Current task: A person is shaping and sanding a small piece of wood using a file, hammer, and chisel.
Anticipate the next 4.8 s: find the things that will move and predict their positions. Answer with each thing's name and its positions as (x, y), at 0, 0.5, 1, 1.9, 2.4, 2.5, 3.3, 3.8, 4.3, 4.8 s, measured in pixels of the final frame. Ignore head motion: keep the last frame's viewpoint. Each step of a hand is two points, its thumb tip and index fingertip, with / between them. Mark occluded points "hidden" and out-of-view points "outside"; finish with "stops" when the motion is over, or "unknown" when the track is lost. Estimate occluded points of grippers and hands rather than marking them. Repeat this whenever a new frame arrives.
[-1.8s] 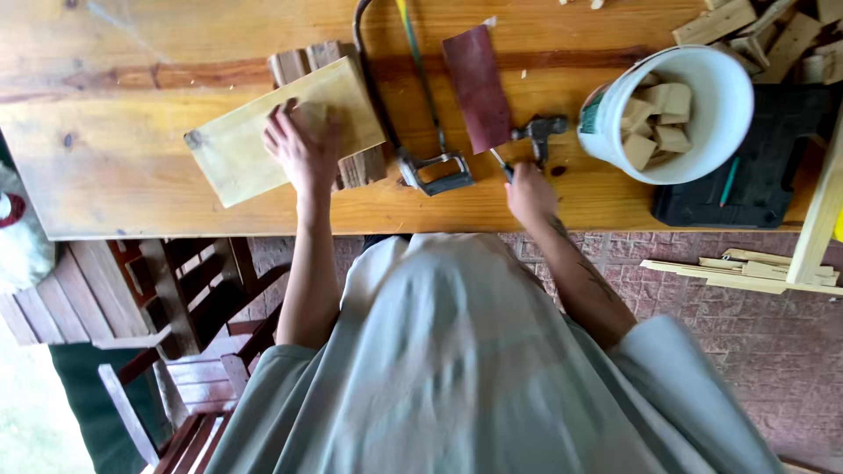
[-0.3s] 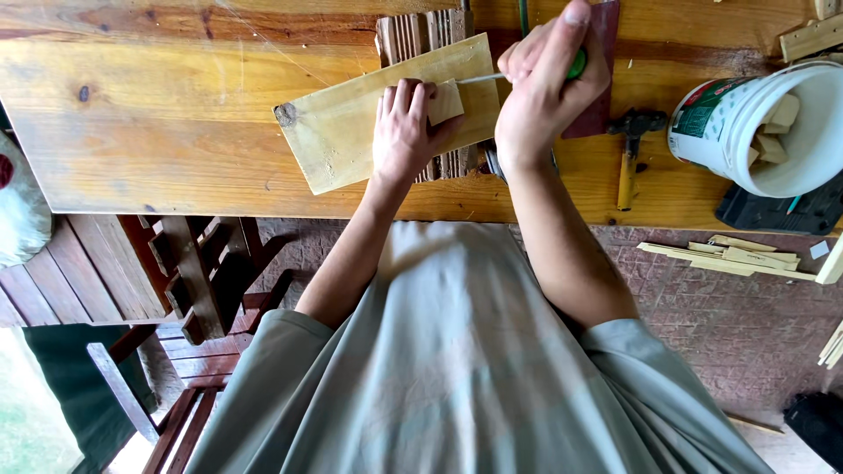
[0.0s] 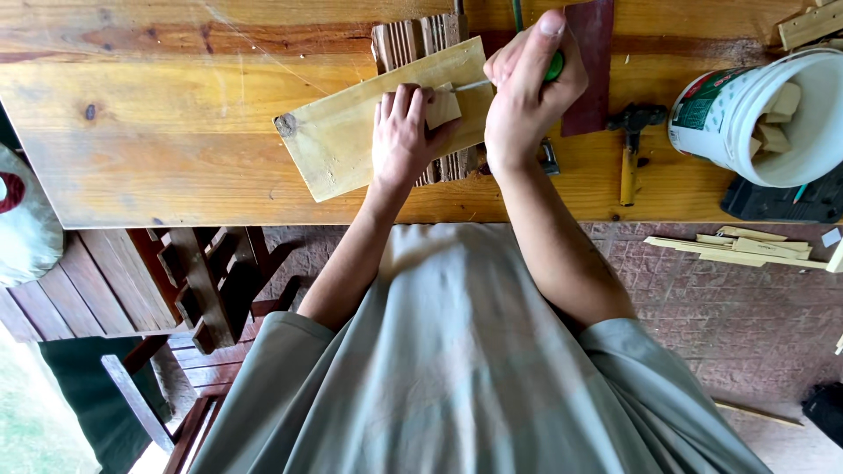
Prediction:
green-handled screwdriver: (516, 74) (496, 72) (483, 92) (509, 75) (471, 73) (469, 76) (470, 64) (466, 69) (462, 74) (457, 66)
hammer with yellow handle: (632, 147) (632, 147) (632, 147) (665, 152) (638, 87) (623, 72) (622, 60) (577, 73) (562, 64) (596, 68)
left hand: (459, 120)/(428, 99) (460, 124)/(427, 99) (513, 105)/(513, 93) (567, 73)/(531, 88) (528, 72)/(492, 87) (520, 76)/(473, 92) (520, 64)/(502, 68) (514, 69)/(496, 76) (512, 66)/(508, 61) (507, 67)/(480, 73)
right hand: (552, 27)/(508, 71) (543, 24)/(487, 67) (505, 75)/(514, 44) (661, 163)/(648, 167) (627, 92)/(660, 110) (587, 78)/(650, 75) (603, 41)/(642, 94) (589, 66)/(613, 53) (582, 72)/(621, 66) (594, 62)/(618, 72)

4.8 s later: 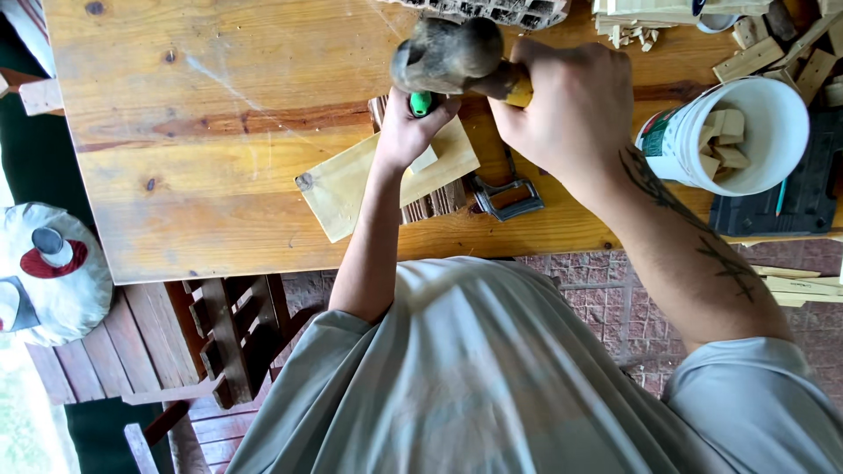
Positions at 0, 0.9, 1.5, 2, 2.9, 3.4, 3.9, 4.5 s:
green-handled screwdriver: (420, 104) (424, 110) (427, 114) (425, 113) (429, 108) (436, 112) (441, 113) (447, 106)
hammer with yellow handle: (498, 78) (469, 94) (493, 85) (502, 93) (504, 78) (611, 118) (612, 212) (589, 208)
flat wooden board with a knot: (386, 171) (386, 171) (386, 171) (386, 171) (386, 171) (386, 171) (386, 171) (405, 173)
left hand: (458, 101)/(438, 107) (463, 102)/(457, 99) (463, 110)/(448, 112) (463, 109)/(440, 122) (467, 106)/(440, 119) (455, 119)/(456, 126) (433, 79)/(453, 128) (434, 94)/(451, 93)
right hand: (502, 78)/(520, 82) (497, 98)/(521, 103) (511, 91)/(528, 83) (511, 88)/(525, 86) (504, 85)/(529, 86) (588, 127)/(615, 152) (599, 225)/(623, 223) (489, 123)/(511, 73)

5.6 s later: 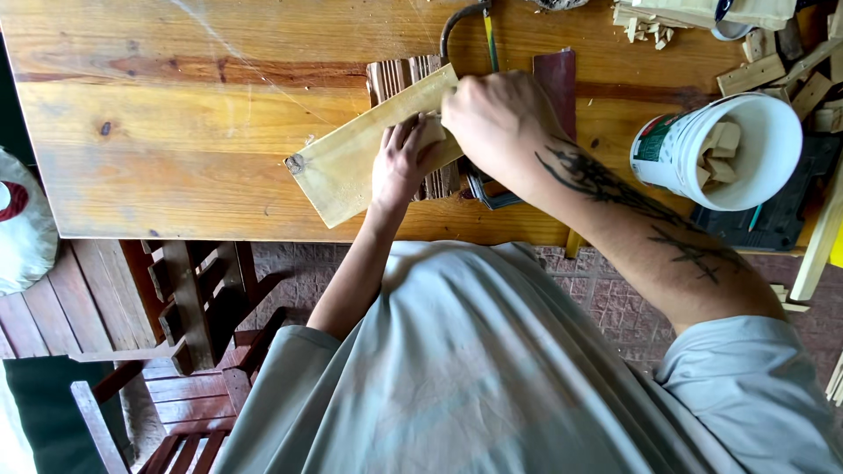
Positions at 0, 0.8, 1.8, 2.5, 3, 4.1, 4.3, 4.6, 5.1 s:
green-handled screwdriver: (454, 111) (463, 158) (439, 92) (509, 133) (498, 157) (463, 117) stops
left hand: (442, 143)/(423, 115) (441, 138)/(421, 114) (439, 140)/(419, 115) (435, 139)/(417, 111) (431, 141)/(408, 101) (436, 138)/(407, 115) stops
right hand: (468, 100)/(481, 123) (459, 159)/(477, 185) (473, 103)/(496, 102) (513, 137)/(514, 146) (497, 165)/(503, 158) (467, 112)/(488, 127) (462, 113)/(484, 126) stops

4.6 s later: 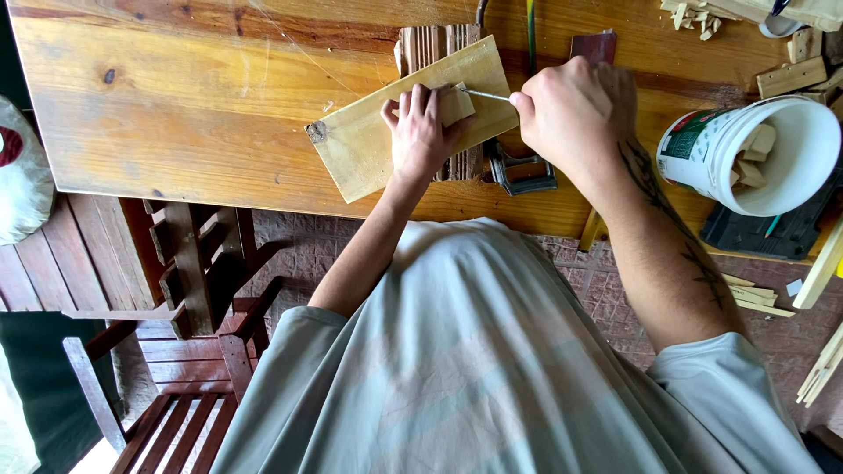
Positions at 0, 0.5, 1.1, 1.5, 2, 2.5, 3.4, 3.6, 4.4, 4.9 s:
green-handled screwdriver: (512, 100) (510, 99) (509, 94) (497, 86) (494, 70) (525, 73) (529, 97) (520, 92) (496, 80) (508, 83)
right hand: (517, 95)/(537, 112) (512, 94)/(533, 111) (511, 89)/(529, 98) (510, 77)/(540, 99) (501, 79)/(483, 69) (561, 75)/(555, 80) (533, 91)/(571, 105) (523, 85)/(571, 94) (530, 76)/(533, 89) (546, 87)/(552, 89)

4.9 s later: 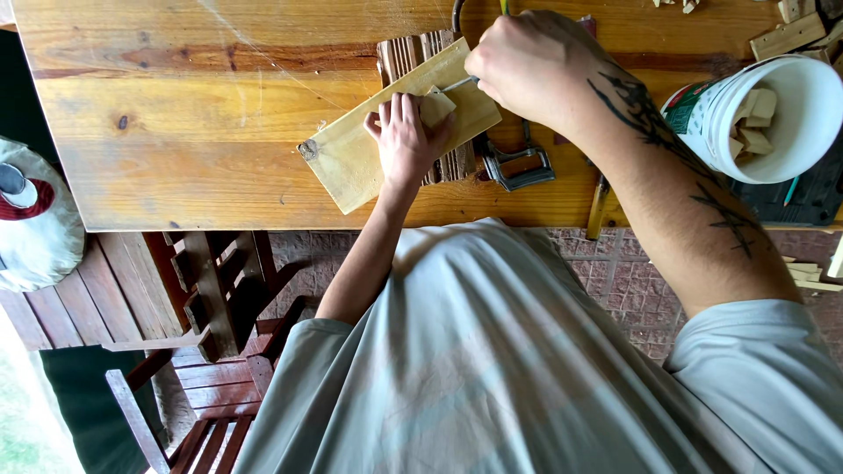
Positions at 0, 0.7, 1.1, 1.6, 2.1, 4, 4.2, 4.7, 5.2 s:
hammer with yellow handle: (602, 198) (602, 198) (602, 198) (602, 198) (602, 198) (602, 198) (602, 198) (602, 198) (626, 177)
small wooden block: (436, 107) (436, 107) (436, 107) (437, 108) (435, 105) hidden hidden (451, 117) (451, 117)
left hand: (455, 114)/(417, 106) (456, 113)/(417, 107) (456, 114)/(418, 105) (456, 115)/(417, 107) (455, 115)/(417, 104) (426, 141)/(404, 87) (431, 113)/(415, 66) (499, 75)/(486, 76) (516, 58)/(476, 75)
right hand: (509, 78)/(515, 79) (480, 66)/(491, 77) (484, 74)/(502, 84) (491, 77)/(499, 85) (493, 75)/(494, 84) (385, 104)/(391, 101) (397, 46)/outside (579, 118)/(592, 118) (617, 175)/(613, 184)

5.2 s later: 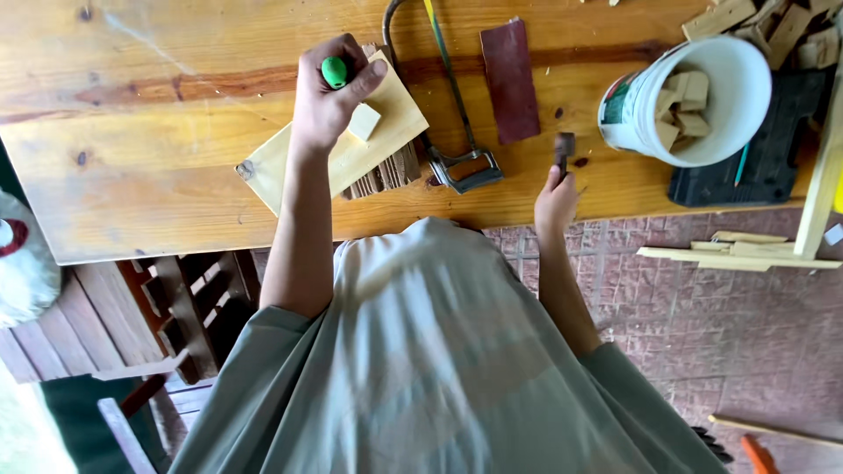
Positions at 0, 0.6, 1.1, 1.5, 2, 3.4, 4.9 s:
hammer with yellow handle: (561, 169) (403, 64) (382, 48) (375, 60) (376, 35) (363, 63) (363, 50)
left hand: (385, 63)/(352, 83) (385, 69)/(373, 73) (373, 63)/(358, 67) (375, 63)/(356, 78) (378, 56)/(352, 80) (372, 69)/(366, 52) (372, 62)/(350, 89)
right hand: (556, 167)/(557, 177) (385, 77)/(442, 95) (379, 55)/(424, 65) (387, 60)/(426, 52) (378, 41)/(420, 57) (355, 68)/(392, 75) (389, 61)/(419, 62)

